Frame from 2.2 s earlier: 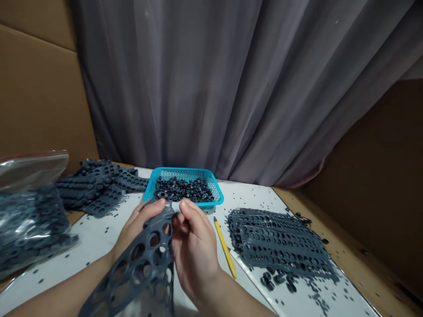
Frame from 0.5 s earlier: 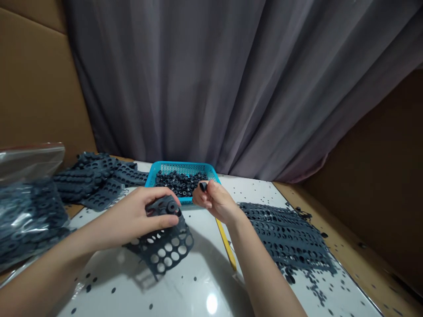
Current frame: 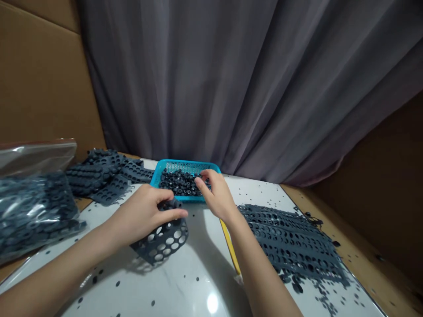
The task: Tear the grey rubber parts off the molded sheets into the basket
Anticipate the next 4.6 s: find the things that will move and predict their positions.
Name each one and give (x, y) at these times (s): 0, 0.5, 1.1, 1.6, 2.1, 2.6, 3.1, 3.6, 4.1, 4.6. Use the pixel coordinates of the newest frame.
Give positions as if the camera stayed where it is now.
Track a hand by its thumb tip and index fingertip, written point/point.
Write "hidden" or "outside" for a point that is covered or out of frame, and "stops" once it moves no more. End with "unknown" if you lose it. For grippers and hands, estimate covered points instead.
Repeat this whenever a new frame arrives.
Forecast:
grey perforated rubber sheet: (162, 236) (155, 270) (149, 258) (126, 266) (189, 256) (161, 266) (141, 265) (146, 240) (153, 229) (158, 237)
left hand: (185, 211)/(162, 217) (183, 226)/(175, 245) (169, 190)/(163, 202) (172, 211)/(153, 237) (182, 234)/(173, 237) (168, 198)/(154, 225) (165, 179)/(154, 206) (146, 170)/(140, 191) (161, 176)/(151, 195) (175, 192)/(165, 212)
right hand: (195, 182)/(197, 183) (179, 219)/(190, 234) (184, 199)/(190, 215) (186, 216)/(192, 232) (179, 230)/(202, 243) (174, 210)/(183, 236) (189, 194)/(188, 219) (209, 195)/(196, 219) (203, 188)/(206, 192) (167, 218)/(179, 216)

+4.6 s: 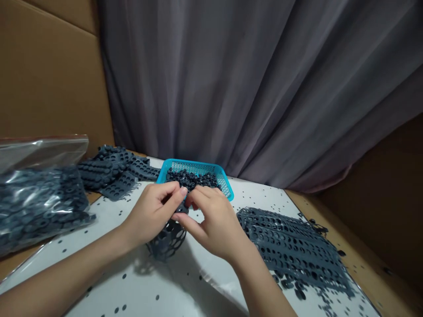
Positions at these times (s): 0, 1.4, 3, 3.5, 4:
grey perforated rubber sheet: (169, 233) (210, 202) hidden outside (144, 303)
small grey rubber ring: hidden hidden hidden outside (211, 290)
left hand: (185, 191)/(175, 210) (187, 149)/(191, 165) unknown
right hand: (178, 215)/(189, 215) (221, 152)/(209, 160) unknown

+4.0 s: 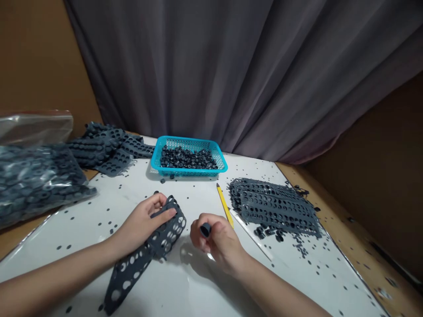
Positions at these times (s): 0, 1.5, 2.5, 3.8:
grey perforated rubber sheet: (151, 247) (140, 239) (146, 233) (149, 236)
left hand: (175, 207)/(166, 211) (166, 195)/(163, 213) (161, 193)/(164, 206) (163, 196)/(161, 209)
right hand: (216, 222)/(202, 240) (164, 200)/(175, 211) (193, 172)/(188, 188) (192, 175)/(186, 203)

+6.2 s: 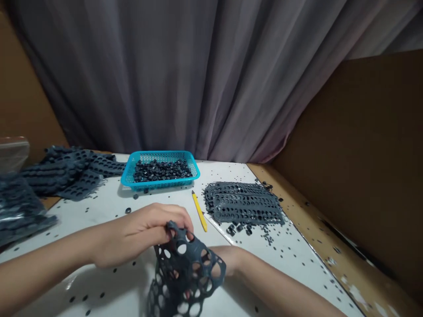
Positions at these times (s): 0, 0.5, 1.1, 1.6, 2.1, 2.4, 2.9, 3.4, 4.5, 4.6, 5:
grey perforated rubber sheet: (185, 273) (231, 214) (242, 201) (244, 203) stops
grey molded sheet full of rubber parts: (58, 169) (58, 169) (58, 169) (58, 169) (62, 166) (44, 144) (6, 88) (149, 296) (145, 265) stops
thin white stick tool: (220, 230) (220, 230) (220, 230) (220, 230) (220, 230) (220, 230) (220, 230) (228, 233) outside outside outside
left hand: (181, 227)/(188, 249) (227, 191)/(237, 197) (217, 196)/(221, 185) (70, 229)/(80, 224) (69, 176)/(67, 165) (42, 134)/(28, 136) outside (150, 251)/(150, 213) outside outside outside

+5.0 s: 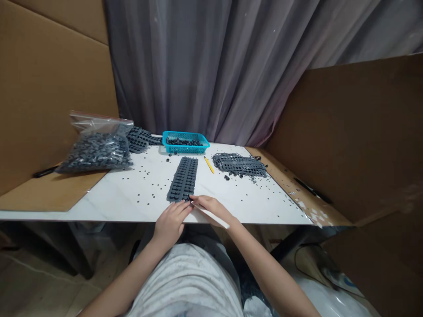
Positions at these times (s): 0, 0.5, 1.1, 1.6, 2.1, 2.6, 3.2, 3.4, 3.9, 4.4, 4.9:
thin white stick tool: (211, 215) (211, 217) (218, 195) (214, 205) (213, 206) (208, 210) (215, 192) (213, 197) (212, 206) (215, 201) (210, 205)
right hand: (196, 207)/(191, 206) (197, 204)/(190, 204) (203, 191)/(201, 191) (197, 202)/(197, 201) (197, 204)/(197, 202) (195, 199)/(191, 199) (197, 195)/(197, 194) (197, 198)/(197, 198) (196, 198)/(194, 196) (198, 201)/(194, 199) (196, 193)/(193, 193)

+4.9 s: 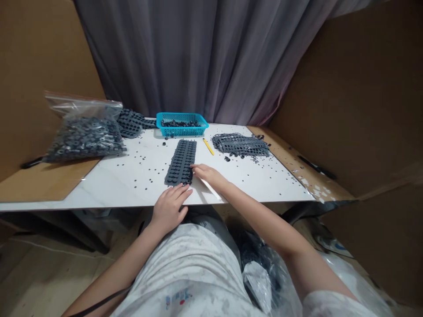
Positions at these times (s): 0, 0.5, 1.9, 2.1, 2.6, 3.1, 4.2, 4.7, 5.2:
grey molded sheet full of rubber parts: (181, 162) (181, 162) (186, 170) (187, 175) (185, 177) stops
thin white stick tool: (210, 187) (216, 173) (235, 171) (233, 176) (233, 181) (232, 187) (229, 183) (231, 190) (230, 191)
left hand: (184, 204)/(193, 191) (184, 205)/(194, 193) (191, 174)/(191, 175) (193, 176)/(192, 179) (191, 177)/(190, 181) (191, 178)/(190, 182) (189, 180)/(189, 185) stops
right hand: (194, 176)/(192, 176) (197, 176)/(195, 175) (210, 170)/(208, 169) (204, 179)/(202, 178) (203, 181)/(201, 179) (202, 184)/(199, 182) (202, 184)/(201, 183) (202, 188)/(199, 185) (201, 189)/(198, 185)

